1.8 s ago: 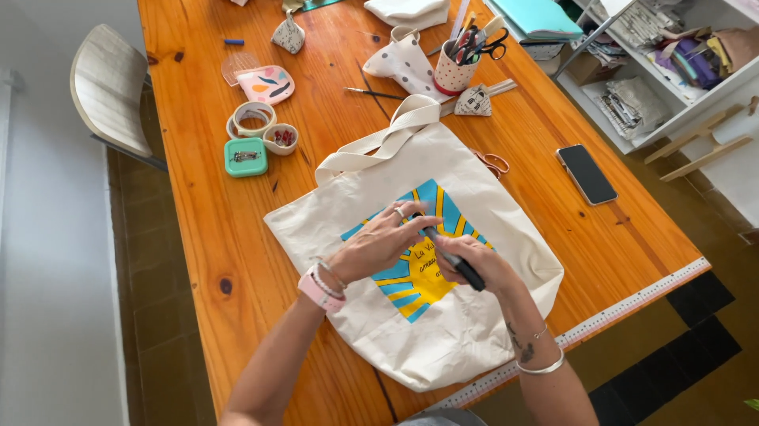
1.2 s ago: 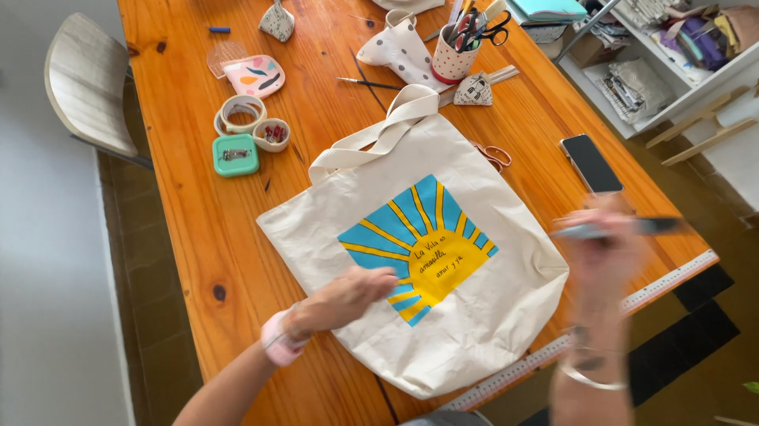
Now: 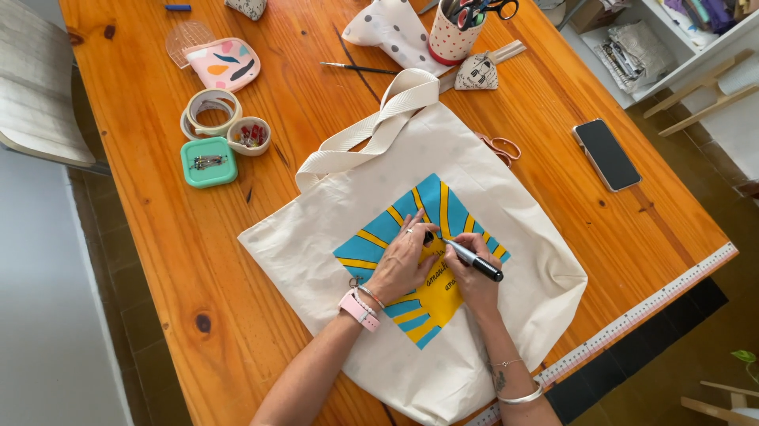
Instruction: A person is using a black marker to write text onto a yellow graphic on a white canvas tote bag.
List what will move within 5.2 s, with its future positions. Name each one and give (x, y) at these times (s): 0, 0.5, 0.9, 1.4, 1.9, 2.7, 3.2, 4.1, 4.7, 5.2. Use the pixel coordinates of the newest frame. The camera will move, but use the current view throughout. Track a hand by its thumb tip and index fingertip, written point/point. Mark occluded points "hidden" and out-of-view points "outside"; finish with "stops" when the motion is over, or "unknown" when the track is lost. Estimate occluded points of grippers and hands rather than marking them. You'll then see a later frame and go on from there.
white canvas tote bag with sun graphic: (417, 260) (417, 260) (419, 259) (380, 257) (365, 258) stops
black marker: (473, 259) (521, 262) (539, 250) (487, 355) (437, 250) (434, 254) (438, 257) (443, 280) (465, 308) (453, 312)
black marker cap: (428, 238) (429, 237) (430, 265) (277, 215) (391, 290) (390, 298) (392, 297) (396, 297) (397, 313) (394, 319)
left hand: (439, 256)/(431, 244) (440, 256)/(430, 248) (455, 289)/(429, 272) (296, 276)/(270, 213) (398, 298)/(390, 282) (396, 302)/(389, 294) (396, 301)/(390, 291) (394, 301)/(394, 293) (402, 323)/(398, 313) (403, 332)/(400, 311)
right hand: (448, 246)/(455, 244) (491, 245)/(504, 235) (522, 226)/(522, 202) (469, 346)/(473, 316) (409, 265)/(401, 257) (409, 270)/(401, 263) (413, 271)/(404, 269) (417, 292)/(411, 288) (429, 314)/(421, 306) (425, 319)/(421, 306)

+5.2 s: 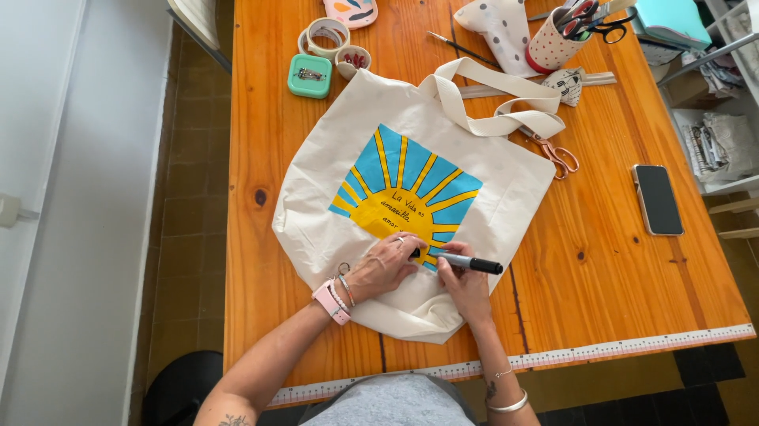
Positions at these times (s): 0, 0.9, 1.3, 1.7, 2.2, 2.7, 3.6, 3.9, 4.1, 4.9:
black marker: (468, 263) (464, 257) (463, 258) (474, 250) (467, 238) (474, 214) (470, 210) (474, 199) (458, 191) (462, 191)
black marker cap: (415, 253) (414, 253) (413, 252) (413, 253) (414, 252) (421, 240) (420, 236) (422, 232) (420, 225) (417, 226)
left hand: (418, 268)/(423, 248) (417, 268)/(420, 247) (417, 269)/(422, 246) (417, 269)/(422, 246) (416, 268)/(421, 247) (424, 252)/(425, 234) (420, 247)/(420, 234) (422, 243)/(423, 228) (422, 238)/(421, 218) (420, 240)/(419, 217)
right hand: (442, 260)/(443, 249) (436, 258)/(438, 249) (435, 260)/(435, 252) (446, 246)/(446, 239) (443, 238)/(444, 231) (444, 217)/(445, 209) (440, 218)/(441, 212) (443, 207)/(440, 199) (433, 201)/(431, 195) (437, 203)/(433, 197)

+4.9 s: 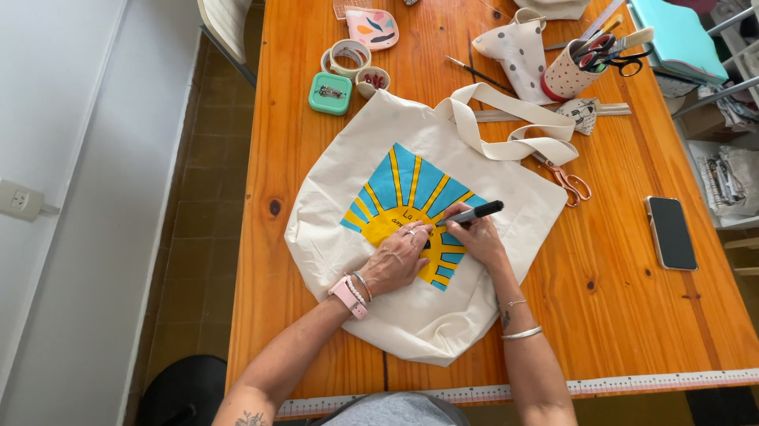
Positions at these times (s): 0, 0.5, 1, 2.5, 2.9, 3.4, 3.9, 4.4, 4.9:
black marker: (473, 213) (460, 195) (459, 196) (495, 257) (445, 183) stops
black marker cap: (427, 245) (425, 242) (425, 242) (369, 200) (400, 231) stops
left hand: (429, 259)/(429, 236) (434, 258)/(424, 237) (433, 258)/(424, 237) (367, 231)/(369, 190) (411, 243)/(403, 224) stops
right hand: (448, 223)/(443, 217) (434, 211)/(427, 205) (436, 214)/(429, 209) (473, 256)/(470, 235) (418, 189)/(416, 190) (416, 195)/(413, 197) stops

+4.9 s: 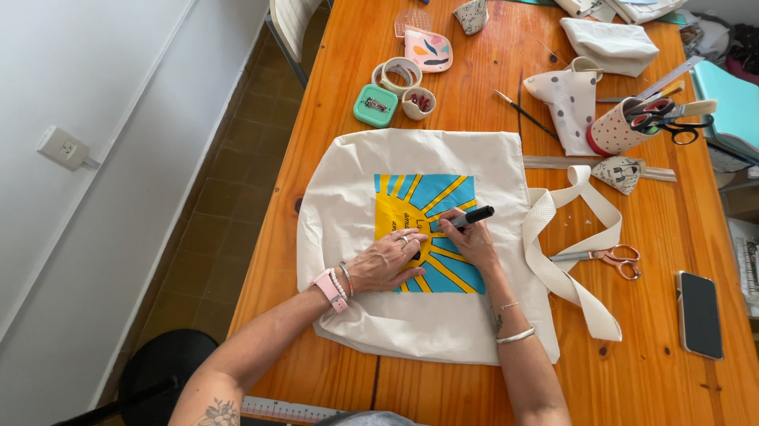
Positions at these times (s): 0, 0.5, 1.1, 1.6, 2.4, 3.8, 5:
black marker: (466, 219) (467, 218) (464, 217) (484, 219) (460, 236) (458, 237) (495, 230)
right hand: (439, 221)/(434, 223) (440, 218)/(436, 220) (439, 217)/(436, 216) (459, 212)/(458, 210) (437, 231)/(439, 223) (436, 230)/(437, 223) (471, 217)/(474, 211)

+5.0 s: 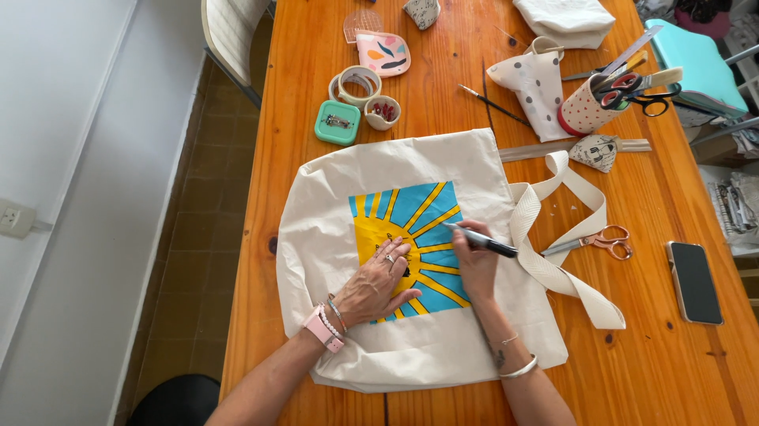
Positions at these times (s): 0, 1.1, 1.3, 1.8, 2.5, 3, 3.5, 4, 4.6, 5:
black marker: (483, 240) (471, 235) (475, 232) (484, 227) (460, 232) (447, 242) (455, 236) (458, 234) (472, 226) (475, 225)
right hand: (456, 231)/(458, 224) (451, 230)/(451, 224) (456, 227)/(456, 222) (464, 221)/(465, 215) (428, 234)/(432, 222) (421, 239)/(424, 232) (431, 234)/(433, 229) (435, 232)/(436, 226) (451, 223)/(454, 216) (453, 222)/(455, 215)

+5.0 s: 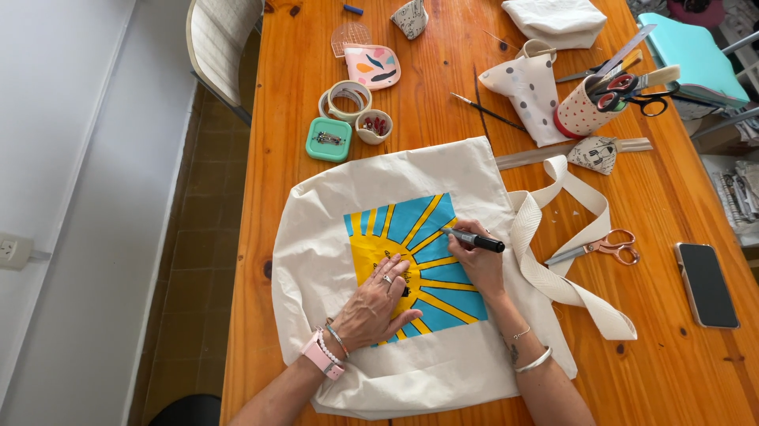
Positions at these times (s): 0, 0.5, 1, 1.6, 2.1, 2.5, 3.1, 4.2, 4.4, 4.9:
black marker: (474, 239) (485, 232) (489, 228) (453, 246) (442, 247) (438, 249) (439, 248) (452, 230) (462, 225) (457, 220)
left hand: (423, 314)/(403, 289) (423, 314)/(403, 289) (423, 315)/(402, 290) (423, 308)/(399, 284) (422, 302)/(407, 264) (423, 302)/(407, 267) stops
right hand: (451, 236)/(453, 230) (464, 229)/(466, 222) (466, 225)/(470, 220) (423, 248)/(425, 238) (415, 248)/(419, 241) (411, 251)/(415, 243) (414, 249)/(417, 241) (426, 234)/(429, 226) (434, 228)/(437, 217) (430, 226)/(433, 219)

